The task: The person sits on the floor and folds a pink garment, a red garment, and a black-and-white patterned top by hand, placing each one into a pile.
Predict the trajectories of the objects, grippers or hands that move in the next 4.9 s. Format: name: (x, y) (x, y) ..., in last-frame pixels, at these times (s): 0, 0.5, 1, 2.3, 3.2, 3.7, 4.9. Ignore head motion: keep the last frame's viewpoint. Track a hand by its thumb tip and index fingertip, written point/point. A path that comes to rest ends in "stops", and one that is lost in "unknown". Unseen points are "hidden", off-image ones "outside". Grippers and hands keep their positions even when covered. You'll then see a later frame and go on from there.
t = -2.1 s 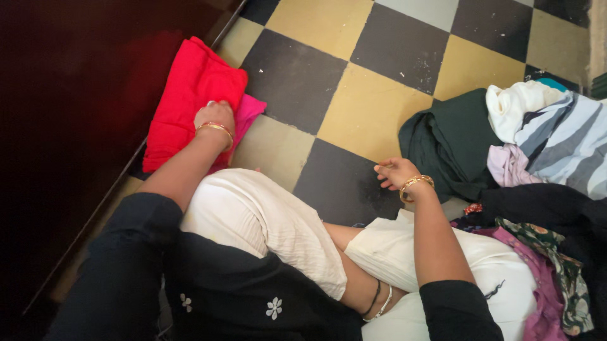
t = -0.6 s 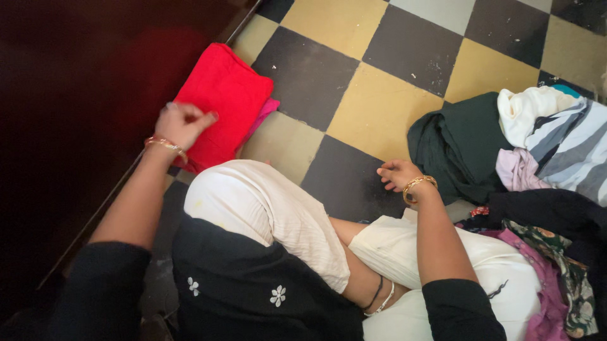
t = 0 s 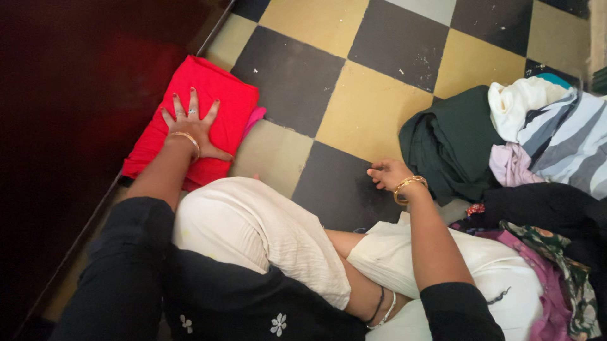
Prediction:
black-and-white patterned top: (571, 140) (571, 140) (590, 133) (355, 176) (383, 125) (393, 170) (412, 148)
left hand: (231, 163)/(218, 99) (320, 166)/(314, 126) (327, 181)/(314, 157) (372, 129)/(343, 113) (276, 63)/(280, 52) (369, 166)/(360, 153) (326, 114)/(320, 104)
right hand: (368, 172)/(373, 170) (396, 160)/(399, 155) (526, 153)/(534, 153) (383, 158)/(384, 167) (504, 105)/(500, 112) (480, 131)/(482, 137) (528, 131)/(527, 132)

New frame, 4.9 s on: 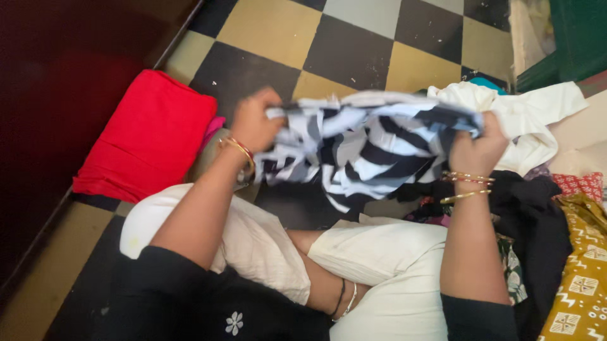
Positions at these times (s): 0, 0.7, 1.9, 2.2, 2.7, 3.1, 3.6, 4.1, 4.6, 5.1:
black-and-white patterned top: (365, 147) (341, 173) (342, 173) (329, 172) (337, 172) (344, 170) (332, 169) (333, 177) (331, 175) (344, 177)
left hand: (283, 119)/(277, 110) (326, 159)/(318, 141) (342, 160)/(328, 145) (317, 133)/(323, 129) (323, 139)/(327, 128) (328, 154)/(328, 142) (316, 137)/(322, 130) (335, 145)/(334, 144) (319, 143)/(324, 131) (343, 159)/(342, 151)
right hand: (464, 126)/(465, 127) (374, 144)/(369, 136) (366, 143)/(365, 139) (354, 158)/(361, 148) (363, 137)/(373, 132) (396, 121)/(404, 115) (363, 149)/(369, 140) (357, 169)/(363, 161) (354, 159)/(357, 153) (377, 142)/(374, 136)

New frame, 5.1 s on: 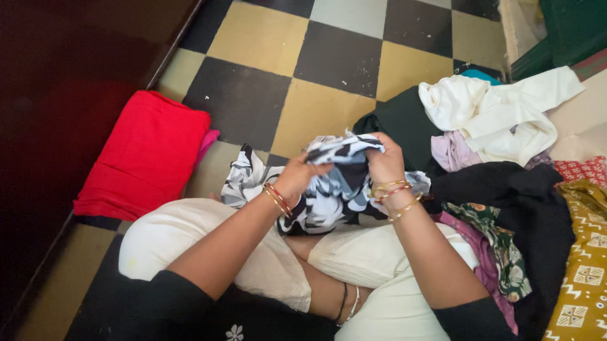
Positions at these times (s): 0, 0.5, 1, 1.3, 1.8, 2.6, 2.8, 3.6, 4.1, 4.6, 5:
black-and-white patterned top: (332, 186) (321, 185) (318, 184) (329, 185) (327, 184) (321, 183) (324, 182) (320, 188) (319, 159) (305, 167) (308, 167)
left hand: (329, 168)/(329, 160) (315, 158)/(315, 150) (308, 149)/(311, 145) (330, 170)/(328, 160) (328, 173)/(327, 164) (315, 150)/(318, 144) (321, 167)/(323, 155) (325, 167)/(329, 162) (209, 106)/(197, 99) (280, 142)/(274, 129) (286, 160)/(286, 156)
right hand: (363, 148)/(359, 142) (346, 154)/(342, 143) (329, 171)/(333, 169) (355, 149)/(352, 135) (350, 150)/(343, 135) (329, 171)/(327, 159) (343, 156)/(337, 138) (331, 160)/(338, 168) (536, 126)/(523, 123) (345, 164)/(344, 150) (336, 157)/(340, 152)

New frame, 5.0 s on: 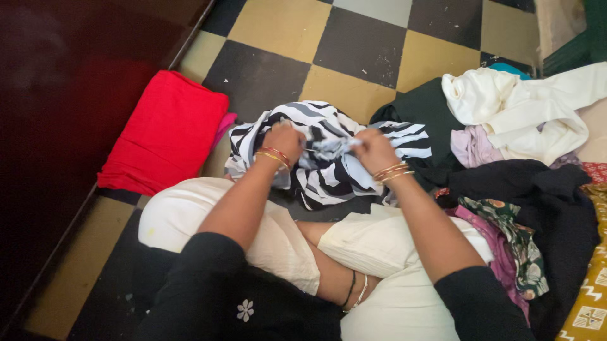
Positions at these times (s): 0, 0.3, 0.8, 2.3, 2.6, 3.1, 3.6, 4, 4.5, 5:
black-and-white patterned top: (322, 153) (315, 153) (336, 128) (326, 166) (324, 166) (329, 168) (329, 167) (324, 167) (328, 167) (329, 169)
left hand: (300, 145)/(301, 141) (312, 102)/(315, 118) (289, 88)/(285, 106) (341, 165)/(336, 156) (317, 131)/(325, 126) (338, 151)/(341, 149) (331, 146)/(327, 135) (316, 129)/(323, 127) (328, 142)/(334, 138) (336, 153)/(341, 147)
right hand: (352, 145)/(355, 140) (348, 141)/(358, 132) (413, 121)/(416, 105) (376, 142)/(370, 124) (344, 157)/(352, 141) (372, 131)/(367, 124) (359, 136)/(356, 131) (334, 155)/(336, 142) (352, 140)/(349, 130) (367, 130)/(362, 126)

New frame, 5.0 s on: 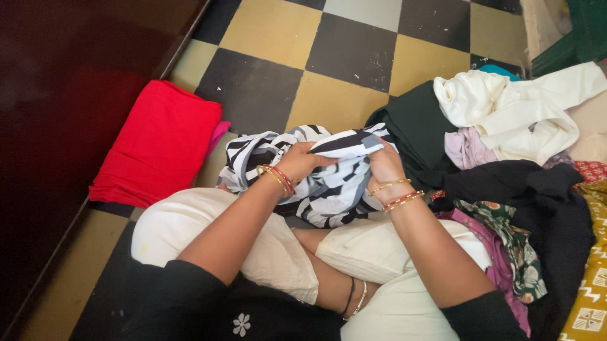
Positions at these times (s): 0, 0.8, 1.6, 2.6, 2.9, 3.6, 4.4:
left hand: (331, 162)/(335, 155) (322, 145)/(328, 133) (337, 169)/(352, 165) (249, 104)/(244, 101) (306, 159)/(298, 141) (303, 194)/(303, 191) (296, 140)/(300, 126)
right hand: (361, 138)/(356, 134) (338, 162)/(337, 147) (355, 151)/(342, 150) (557, 144)/(551, 145) (422, 143)/(429, 140) (389, 192)/(392, 195) (397, 157)/(400, 153)

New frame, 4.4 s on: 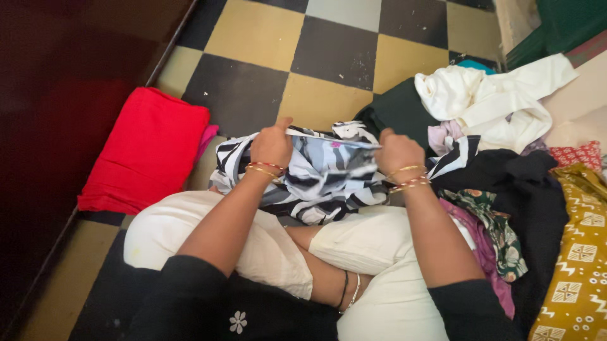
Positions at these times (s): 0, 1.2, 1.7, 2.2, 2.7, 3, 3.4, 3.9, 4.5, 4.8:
left hand: (284, 137)/(288, 124) (299, 142)/(286, 140) (299, 176)/(298, 167) (284, 159)/(298, 148) (286, 125)/(284, 123) (282, 184)/(287, 176) (286, 170)/(294, 166) (291, 161)/(291, 163) (275, 111)/(273, 114) (289, 119)/(285, 127)
right hand: (382, 150)/(385, 146) (375, 160)/(371, 150) (390, 161)/(384, 150) (393, 152)/(392, 145) (403, 137)/(406, 129) (360, 182)/(361, 175) (370, 174)/(366, 172) (362, 183)/(361, 176) (399, 127)/(404, 131) (385, 133)/(384, 129)

